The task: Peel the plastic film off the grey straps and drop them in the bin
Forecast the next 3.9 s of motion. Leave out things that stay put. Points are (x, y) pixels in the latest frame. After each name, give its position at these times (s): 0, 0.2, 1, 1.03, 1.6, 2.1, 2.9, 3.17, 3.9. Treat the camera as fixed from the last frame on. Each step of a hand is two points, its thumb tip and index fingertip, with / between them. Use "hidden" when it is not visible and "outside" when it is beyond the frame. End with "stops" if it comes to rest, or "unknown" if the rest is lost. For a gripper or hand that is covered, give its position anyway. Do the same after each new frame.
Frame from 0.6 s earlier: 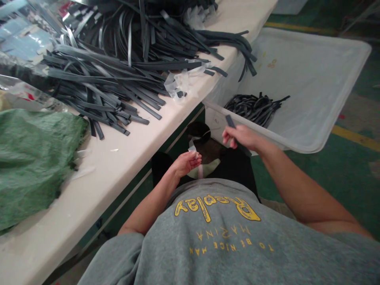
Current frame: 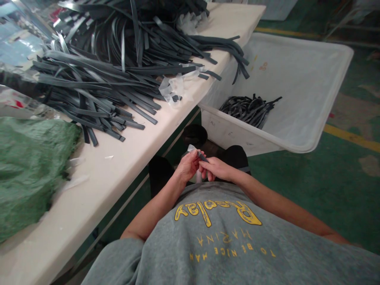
grey strap: (204, 158) (199, 159) (199, 156) (199, 156) (205, 155) (212, 159) (202, 160) (204, 159) (221, 196)
clear plastic film sleeve: (191, 150) (188, 152) (183, 153) (183, 153) (186, 154) (185, 156) (194, 158) (201, 158) (221, 196)
left hand: (197, 148)/(198, 152) (192, 149)/(194, 153) (196, 153)/(199, 154) (195, 153)/(197, 153) (191, 152)/(194, 153) (189, 154)/(191, 154) (198, 156)/(200, 157) (198, 156)/(207, 157) (221, 166)/(223, 166)
right hand: (196, 162)/(200, 171) (200, 165)/(199, 169) (205, 154)/(201, 144) (205, 155)/(201, 144) (210, 154)/(205, 143) (231, 169)/(221, 161) (209, 164)/(204, 166) (211, 160)/(208, 160) (245, 133)/(237, 132)

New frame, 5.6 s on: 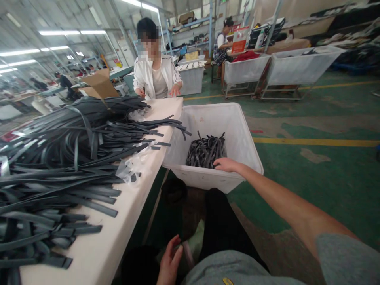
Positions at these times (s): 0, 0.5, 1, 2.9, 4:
grey strap: hidden hidden (118, 167) (207, 205) (208, 214)
left hand: (182, 245)/(179, 236) (183, 246)/(185, 234) (172, 251)/(175, 238) (94, 277)/(84, 262) (146, 221)/(146, 230)
right hand: (214, 168)/(215, 166) (145, 185)/(142, 186) (99, 179)/(105, 173) (201, 206)/(201, 207) (203, 211)/(201, 215)

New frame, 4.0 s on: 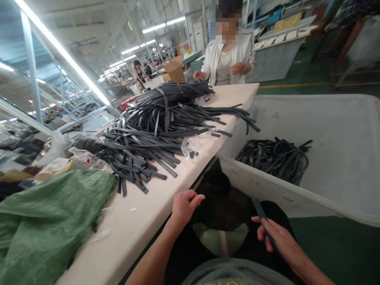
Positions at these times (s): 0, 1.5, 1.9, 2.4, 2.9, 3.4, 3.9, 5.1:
grey strap: (265, 223) (211, 164) (225, 171) (230, 187) (229, 184) (225, 183) (219, 182) (196, 128)
clear plastic film sleeve: hidden (206, 187) (212, 171) (214, 167) (213, 166) (211, 166) (207, 161) (152, 38)
left hand: (200, 193)/(198, 201) (210, 202)/(210, 199) (218, 194)/(218, 197) (211, 164)/(216, 167) (213, 167)/(218, 168) (213, 168)/(216, 170) (211, 166)/(212, 167) (225, 172)/(225, 167)
right hand: (261, 217)/(252, 219) (203, 157)/(201, 161) (219, 152)/(215, 155) (233, 194)/(232, 203) (233, 192)/(231, 201) (227, 190)/(227, 201) (223, 193)/(224, 202) (221, 198)/(212, 199)

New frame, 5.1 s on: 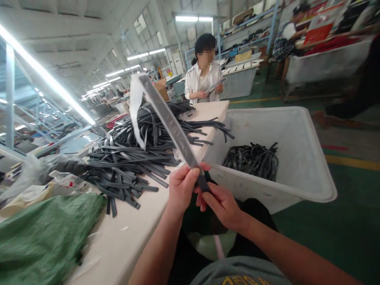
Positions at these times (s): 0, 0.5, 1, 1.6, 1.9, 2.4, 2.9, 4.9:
grey strap: (180, 139) (237, 164) (285, 186) (265, 205) (263, 202) (271, 189) (265, 260) hidden
clear plastic film sleeve: (144, 83) (229, 138) (281, 172) (260, 189) (259, 188) (271, 189) (265, 260) hidden

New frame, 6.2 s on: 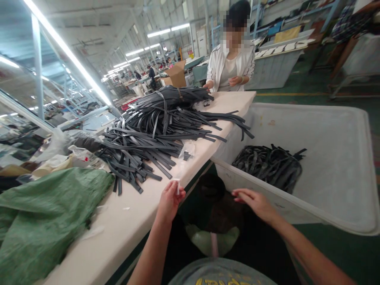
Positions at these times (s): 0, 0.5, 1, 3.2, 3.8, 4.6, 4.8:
grey strap: hidden hidden hidden (221, 229) (193, 199) (221, 222) (220, 223)
clear plastic film sleeve: (180, 173) (186, 189) (180, 216) (197, 201) (201, 205) (192, 200) (198, 198)
left hand: (178, 180)/(178, 183) (190, 209)/(195, 211) (164, 255)/(170, 267) (201, 197)/(203, 199) (205, 204)/(207, 205) (196, 198)/(199, 197) (208, 207)/(212, 208)
right hand: (238, 190)/(233, 192) (178, 193)/(177, 198) (193, 170)/(189, 171) (283, 254)/(280, 249) (215, 221)/(208, 209) (235, 237)/(230, 232) (228, 234)/(224, 222)

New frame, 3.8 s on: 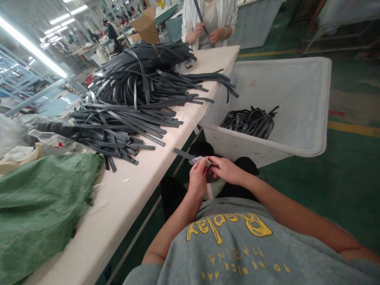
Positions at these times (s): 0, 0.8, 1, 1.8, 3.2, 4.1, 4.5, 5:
grey strap: (190, 158) (216, 170) (216, 171) (201, 165) (218, 174) (255, 203) (238, 212) (235, 210)
clear plastic film sleeve: (198, 161) (189, 159) (194, 157) (189, 162) (204, 168) (249, 200) (238, 212) (235, 210)
left hand: (202, 158)/(203, 160) (192, 157)/(195, 156) (204, 162)/(207, 162) (200, 165)/(204, 165) (200, 166)/(203, 166) (195, 164)/(200, 161) (218, 166)/(223, 165) (230, 177)/(235, 179)
right hand: (212, 170)/(204, 164) (229, 176)/(224, 175) (223, 175)/(219, 169) (210, 165)/(204, 156) (229, 182)/(220, 182) (286, 197)/(278, 200) (246, 148)/(239, 154) (266, 125)/(257, 131)

